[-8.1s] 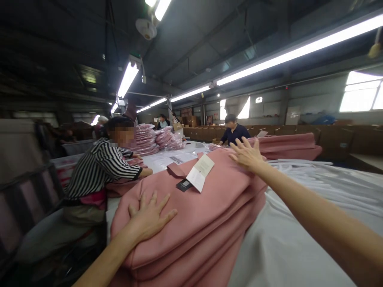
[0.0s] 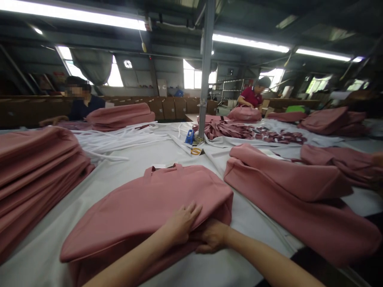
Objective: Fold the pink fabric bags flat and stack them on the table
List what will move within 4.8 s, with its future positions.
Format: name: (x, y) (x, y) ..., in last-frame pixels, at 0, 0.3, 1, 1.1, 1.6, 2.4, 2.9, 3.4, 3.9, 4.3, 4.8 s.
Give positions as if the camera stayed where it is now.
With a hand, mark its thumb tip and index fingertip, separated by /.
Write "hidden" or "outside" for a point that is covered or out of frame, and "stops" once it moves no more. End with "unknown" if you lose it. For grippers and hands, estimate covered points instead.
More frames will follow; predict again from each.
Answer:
pink fabric bag with handles: (153, 217) (152, 220) (140, 225) (141, 222) (162, 210) (174, 209) (170, 211) (155, 214) (133, 216) (120, 222) (109, 226)
right hand: (198, 255)/(186, 239) (218, 229)/(215, 226) unknown

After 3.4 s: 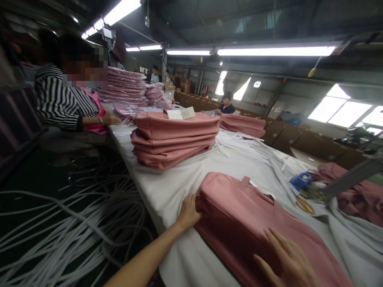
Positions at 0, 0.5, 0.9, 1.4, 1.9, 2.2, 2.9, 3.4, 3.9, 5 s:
pink fabric bag with handles: (263, 235) (244, 215) (238, 210) (229, 204) (236, 213) (254, 231) (271, 247) (280, 259) (276, 262) (250, 237)
left hand: (205, 213)/(199, 201) (204, 209)/(199, 205) (205, 211)/(202, 200) (207, 216)/(197, 204) (203, 207)/(195, 203) (207, 208)/(204, 188) (199, 207)/(198, 204) (210, 208)/(212, 209) (195, 223)/(203, 220) (228, 272)/(243, 269)
right hand: (247, 247)/(252, 222) (219, 202)/(225, 211) (199, 190)/(203, 185) (208, 200)/(209, 193) (233, 222)/(236, 206) (237, 245)/(235, 225) (259, 279)/(243, 246) (255, 281)/(239, 247) outside/(234, 254) outside

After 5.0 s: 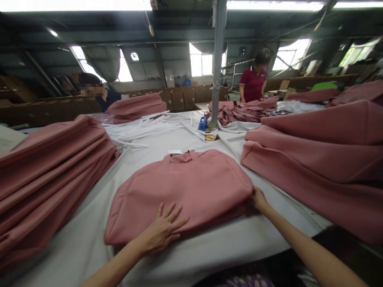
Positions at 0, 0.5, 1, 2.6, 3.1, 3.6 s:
pink fabric bag with handles: (183, 194) (179, 194) (184, 195) (189, 185) (196, 185) (193, 193)
left hand: (179, 235)/(188, 218) (177, 234)/(187, 217) (175, 238)/(185, 220) (151, 225)/(157, 206) (131, 200)/(113, 193) (133, 201)/(116, 200)
right hand: (241, 193)/(242, 192) (248, 189)/(239, 185) (247, 209)/(237, 206) unknown

